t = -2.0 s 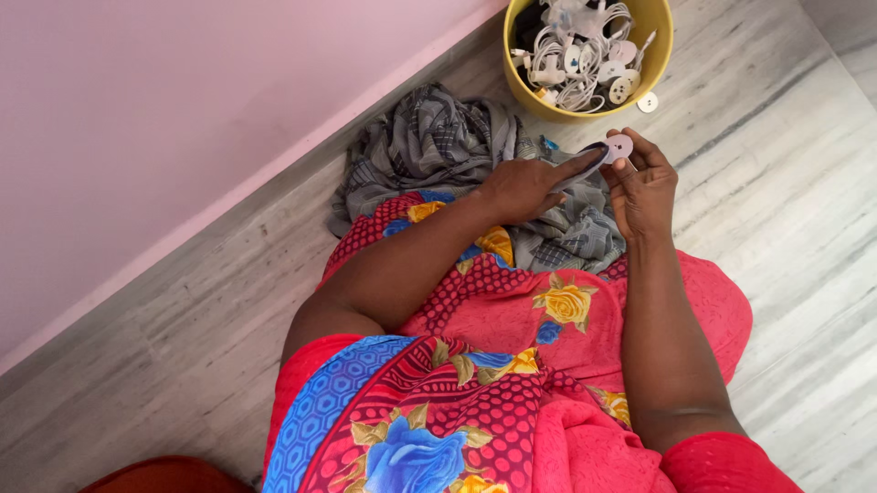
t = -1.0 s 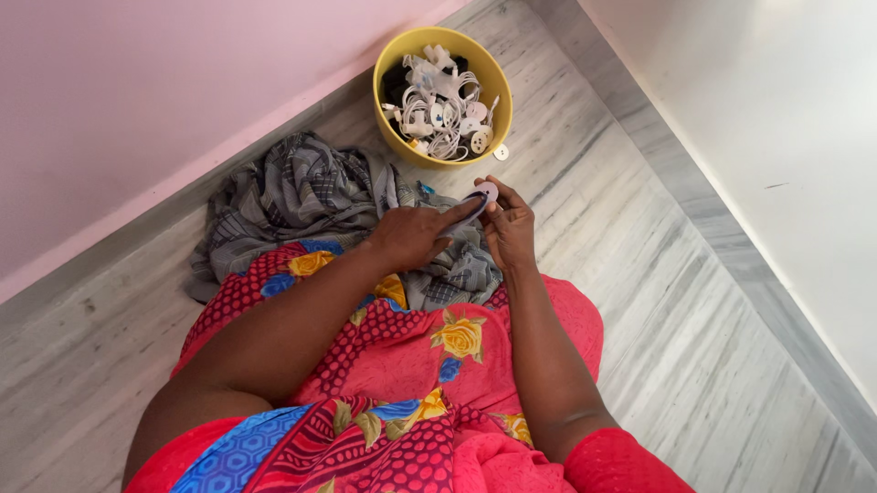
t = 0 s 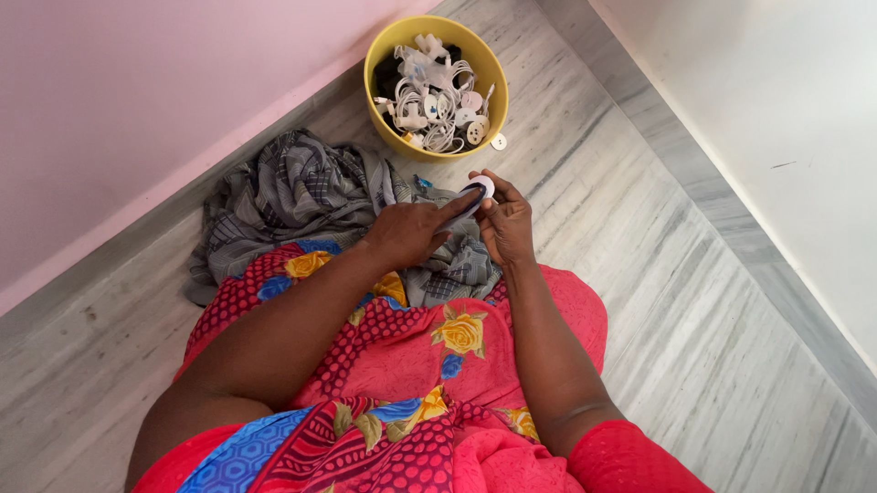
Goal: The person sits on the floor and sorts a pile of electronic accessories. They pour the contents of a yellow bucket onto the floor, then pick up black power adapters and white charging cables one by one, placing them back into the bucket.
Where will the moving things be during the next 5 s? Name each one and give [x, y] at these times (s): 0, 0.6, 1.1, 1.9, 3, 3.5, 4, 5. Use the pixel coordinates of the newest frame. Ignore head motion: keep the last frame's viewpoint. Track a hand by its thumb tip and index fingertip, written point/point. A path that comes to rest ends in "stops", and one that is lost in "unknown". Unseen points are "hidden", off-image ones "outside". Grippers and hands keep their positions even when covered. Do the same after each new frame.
yellow plastic bucket: [436, 88] [436, 88] [436, 88] [490, 166] [532, 169] [571, 193] [565, 156] [450, 132]
grey patterned cloth: [329, 203] [338, 200] [365, 219] [403, 243] [403, 247] [410, 242] [408, 241] [425, 240]
left hand: [449, 237]/[477, 190] [451, 233]/[477, 182] [436, 226]/[447, 163] [415, 206]/[401, 138] [416, 211]/[408, 142] [415, 212]/[407, 143] [410, 206]/[401, 138] [422, 204]/[424, 139]
right hand: [487, 199]/[486, 172] [484, 202]/[481, 177] [498, 136]/[530, 94] [453, 237]/[453, 237] [585, 187]/[572, 191] [621, 225]/[620, 227] [612, 180]/[607, 179] [541, 193]/[559, 188]

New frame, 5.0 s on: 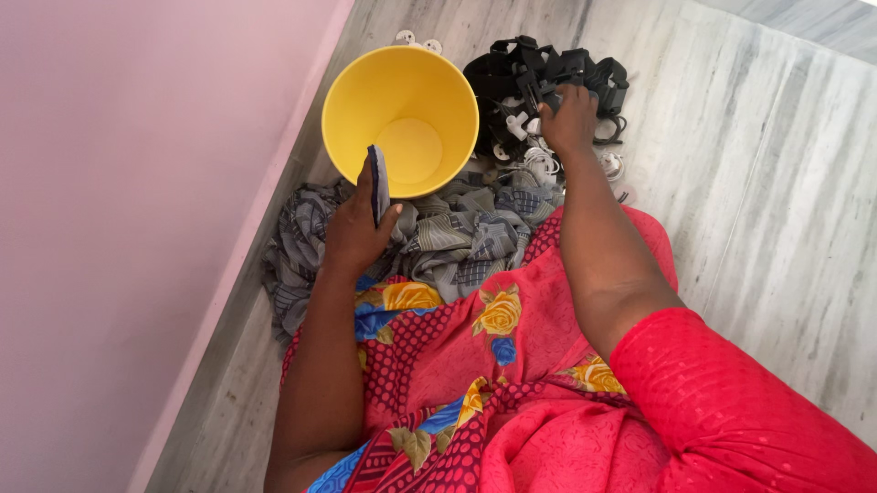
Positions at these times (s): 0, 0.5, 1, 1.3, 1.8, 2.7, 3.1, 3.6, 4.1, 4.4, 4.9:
grey patterned cloth: [418, 240] [417, 236] [417, 241] [414, 242] [358, 237] [397, 239] [339, 241] [405, 254] [394, 250] [403, 244] [416, 241]
black phone mount with head strap: [539, 79] [537, 74] [590, 42] [569, 176] [479, 229] [462, 205] [458, 200] [455, 172] [496, 150] [481, 145] [510, 164]
left hand: [399, 210]/[364, 154] [398, 213]/[367, 159] [403, 214]/[374, 159] [404, 203]/[374, 153] [440, 231]/[471, 190] [383, 202]/[350, 151] [422, 202]/[377, 150] [400, 211]/[361, 146] [371, 205]/[348, 169] [369, 202]/[366, 172] [441, 226]/[425, 183]
right hand: [540, 106]/[558, 89] [534, 118]/[558, 101] [682, 49]/[660, 28] [636, 75]/[577, 80] [487, 150]/[446, 166] [495, 141]/[492, 135] [496, 140]/[497, 141] [526, 125]/[522, 122] [612, 85]/[605, 88] [603, 98]/[584, 93] [578, 124]/[538, 85]

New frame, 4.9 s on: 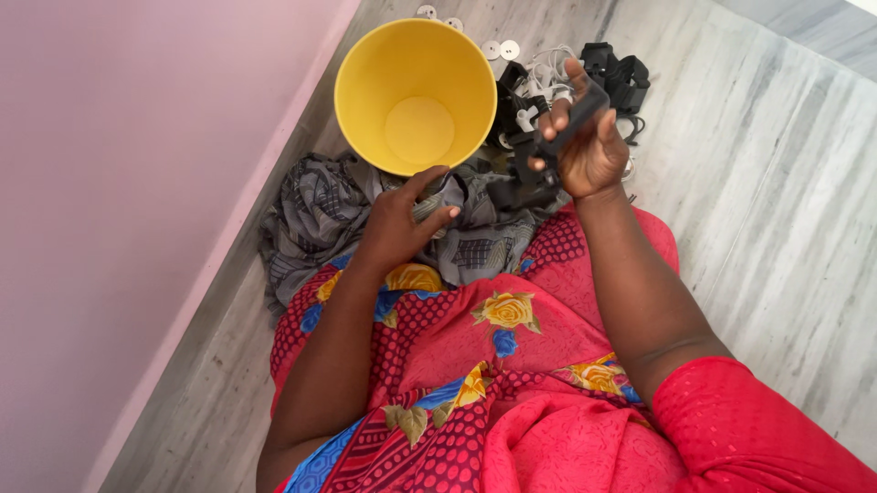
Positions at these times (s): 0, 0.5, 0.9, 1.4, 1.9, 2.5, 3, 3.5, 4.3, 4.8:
grey patterned cloth: [432, 226] [413, 226] [412, 214] [412, 217] [415, 221] [405, 221] [415, 222] [417, 222] [397, 235] [397, 235]
black phone mount with head strap: [541, 153] [476, 111] [423, 124] stops
black phone mount with wavy-patterned strap: [511, 107] [511, 107] [511, 107] [511, 107] [511, 107] [509, 107] [521, 83] [566, 126] [387, 154] [367, 190]
left hand: [458, 212]/[445, 167] [394, 182]/[376, 147] [389, 182]/[373, 148] [389, 190]/[375, 157] [390, 198]/[378, 166] [393, 199]/[381, 164] [399, 202]/[389, 168] [409, 202]/[399, 168] [407, 196]/[415, 168] [355, 168]/[377, 164]
right hand: [612, 118]/[574, 73] [495, 95]/[495, 70] [439, 161]/[428, 143] [508, 119]/[535, 89] [520, 106]/[535, 95] [498, 146]/[519, 100] [530, 88]/[535, 79] [634, 106]/[604, 102] [568, 129]/[536, 108] [453, 200]/[452, 157]

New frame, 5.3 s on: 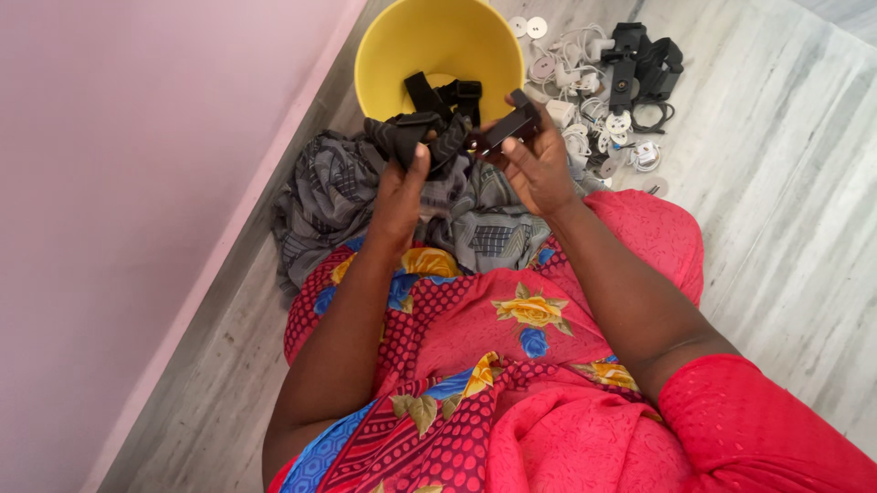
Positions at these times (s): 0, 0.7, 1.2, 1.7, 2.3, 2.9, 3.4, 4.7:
grey patterned cloth: [432, 212] [449, 211] [428, 207] [388, 195] [380, 197] [375, 197] [420, 209] [446, 204]
black phone mount with wavy-patterned strap: [445, 140] [486, 176] [498, 183] [504, 199] [506, 197] [510, 196] [526, 100] [489, 117]
left hand: [420, 152]/[429, 138] [396, 151]/[393, 136] [423, 171]/[403, 186] [461, 190]/[484, 152] [463, 208]/[498, 162] [455, 206]/[485, 172] [412, 180]/[412, 146] [422, 188]/[424, 155]
right hand: [508, 142]/[509, 101] [517, 138]/[496, 123] [520, 132]/[496, 125] [497, 144]/[469, 126] [499, 142]/[472, 137] [505, 138]/[478, 131] [603, 100]/[621, 60] [497, 157]/[500, 120]

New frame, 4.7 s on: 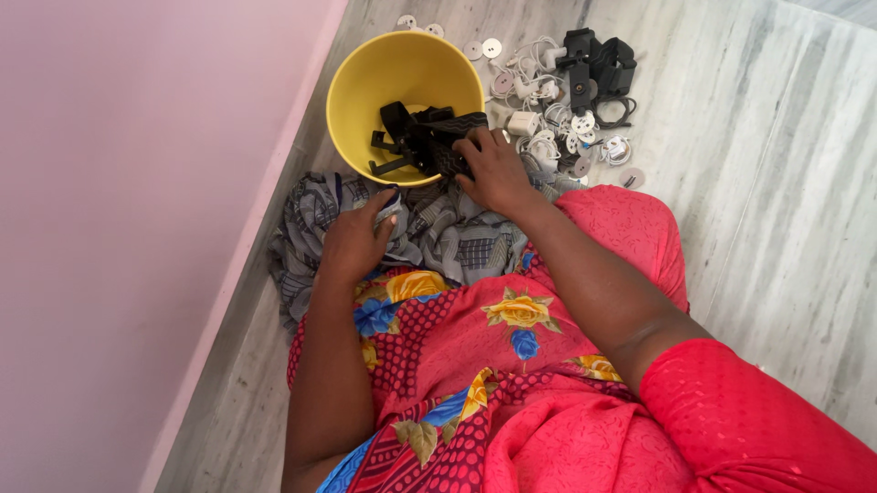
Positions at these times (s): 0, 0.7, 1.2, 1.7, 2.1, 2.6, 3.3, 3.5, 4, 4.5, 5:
grey patterned cloth: [418, 233] [424, 229] [420, 231] [419, 232] [418, 230] [378, 233] [347, 240] [346, 240] [349, 236] [393, 237] [379, 232]
black phone mount with wavy-patterned strap: [449, 142] [404, 152] stops
black phone clamp with head strap: [598, 66] [598, 66] [602, 64] [579, 51] [641, 61] [458, 265] [469, 258] [473, 248] [453, 238] [420, 195] [423, 189]
left hand: [393, 220]/[390, 189] [404, 227]/[400, 196] [404, 234]/[398, 205] [404, 237]/[398, 206] [404, 235]/[398, 203] [397, 223]/[383, 173] [426, 231]/[441, 187] [439, 233]/[451, 191] [445, 225]/[426, 187] [415, 221]/[391, 196] [410, 219]/[393, 194]
right hand: [463, 178]/[458, 144] [491, 91]/[489, 61] [557, 118]/[565, 98] [588, 44]/[597, 21] [723, 105]/[844, 37] [454, 175]/[439, 164] [463, 147]/[413, 180] [464, 140]/[423, 163] [447, 169]/[436, 164] [458, 155]/[452, 146] [454, 155]/[451, 148]

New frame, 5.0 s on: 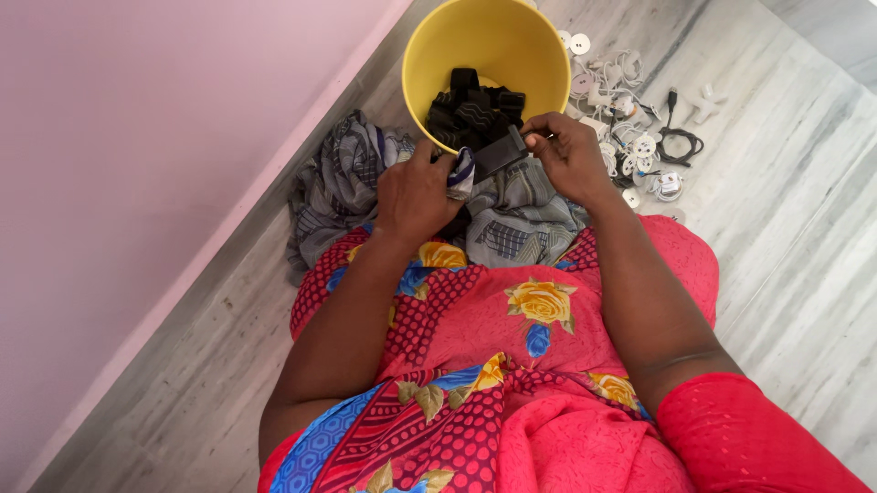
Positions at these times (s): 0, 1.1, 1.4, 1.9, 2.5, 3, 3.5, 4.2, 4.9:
black phone clamp with head strap: [486, 162] [494, 193] [485, 180] [482, 172] [481, 173] [486, 173] [490, 174] [483, 166] [483, 166]
left hand: [466, 188]/[457, 157] [466, 219]/[453, 194] [459, 205]/[442, 186] [452, 200]/[437, 175] [448, 200]/[437, 177] [458, 200]/[448, 172] [456, 207]/[449, 178] [449, 191]/[441, 165] [451, 187]/[439, 168]
right hand: [527, 138]/[525, 130] [535, 140]/[542, 162] [522, 151]/[525, 153] [518, 156]/[513, 146] [515, 170]/[508, 142] [519, 180]/[504, 141] [525, 176]/[507, 143] [523, 167]/[519, 151] [517, 185]/[507, 139]

